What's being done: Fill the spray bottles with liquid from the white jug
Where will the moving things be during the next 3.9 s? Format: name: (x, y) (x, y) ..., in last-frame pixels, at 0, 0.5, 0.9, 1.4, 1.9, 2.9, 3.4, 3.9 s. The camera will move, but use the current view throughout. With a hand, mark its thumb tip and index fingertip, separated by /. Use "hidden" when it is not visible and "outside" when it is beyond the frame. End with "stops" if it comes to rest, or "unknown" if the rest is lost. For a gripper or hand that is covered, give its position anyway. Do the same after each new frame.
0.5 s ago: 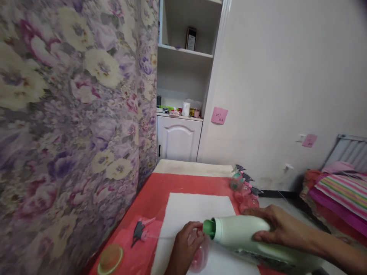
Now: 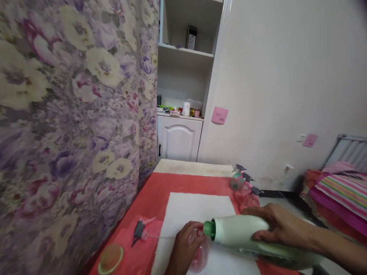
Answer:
white detergent jug with green spout: (264, 241) (262, 238) (263, 237) (264, 235) stops
right hand: (257, 238)/(247, 226) (256, 237)/(246, 225) (255, 234)/(242, 217) (254, 232)/(239, 214) (257, 232)/(246, 222) (254, 233)/(241, 216) stops

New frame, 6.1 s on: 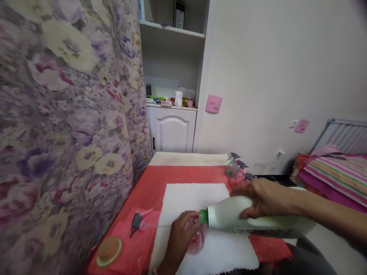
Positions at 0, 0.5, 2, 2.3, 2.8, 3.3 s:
white detergent jug with green spout: (257, 215) (257, 215) (258, 217) (258, 222) (251, 218) (199, 182)
clear pink spray bottle body: (194, 237) (194, 237) (195, 236) (194, 236) (194, 235) (191, 230)
right hand: (246, 217)/(236, 205) (246, 216)/(234, 203) (246, 217)/(235, 205) (248, 220)/(238, 208) (244, 202)/(235, 189) (210, 174)/(211, 169)

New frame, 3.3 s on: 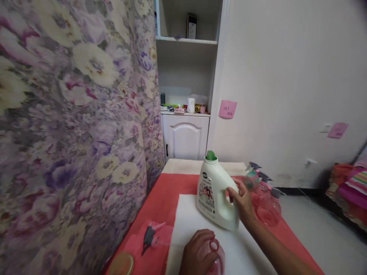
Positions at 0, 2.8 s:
clear pink spray bottle body: (210, 259) outside
grey and pink spray trigger head: (150, 237) (206, 251)
left hand: (215, 255)/(216, 239) outside/(205, 244)
right hand: (229, 188)/(230, 181) outside/(238, 274)

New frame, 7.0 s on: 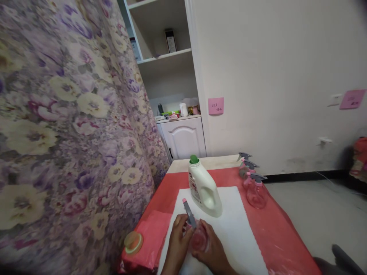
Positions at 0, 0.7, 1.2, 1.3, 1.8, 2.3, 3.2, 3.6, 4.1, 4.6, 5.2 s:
clear pink spray bottle body: (198, 239) (197, 240) (198, 240) (197, 240) (198, 240) (197, 240) (198, 240) (198, 242) (194, 246) stops
right hand: (195, 254)/(201, 221) (195, 254)/(200, 221) (195, 253)/(200, 221) (195, 254)/(201, 221) (195, 254)/(200, 221) (196, 252)/(201, 222) (194, 254)/(200, 222) (199, 248)/(203, 219) (194, 228)/(188, 220) (194, 230)/(191, 218) (193, 228)/(191, 219)

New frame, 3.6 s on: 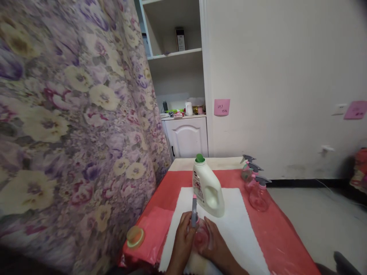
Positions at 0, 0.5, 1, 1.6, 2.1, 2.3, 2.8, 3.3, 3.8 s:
left hand: (198, 221)/(199, 215) (198, 226)/(198, 214) (196, 227)/(195, 215) (195, 227)/(194, 213) (195, 227)/(191, 212) (195, 227)/(191, 213) stops
right hand: (201, 245)/(205, 216) (198, 225)/(192, 216) (197, 227)/(195, 215) (197, 225)/(195, 215) (199, 226)/(196, 218) (197, 227)/(195, 215) (199, 227)/(194, 217) (197, 225)/(196, 220) (199, 226)/(197, 216)

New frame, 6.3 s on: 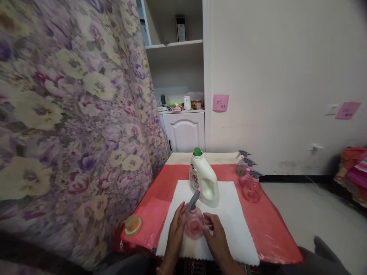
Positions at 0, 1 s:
clear pink spray bottle body: (194, 225) (210, 224)
grey and pink spray trigger head: (193, 202) (207, 202)
right hand: (203, 226)/(203, 215) (206, 231)/(215, 206)

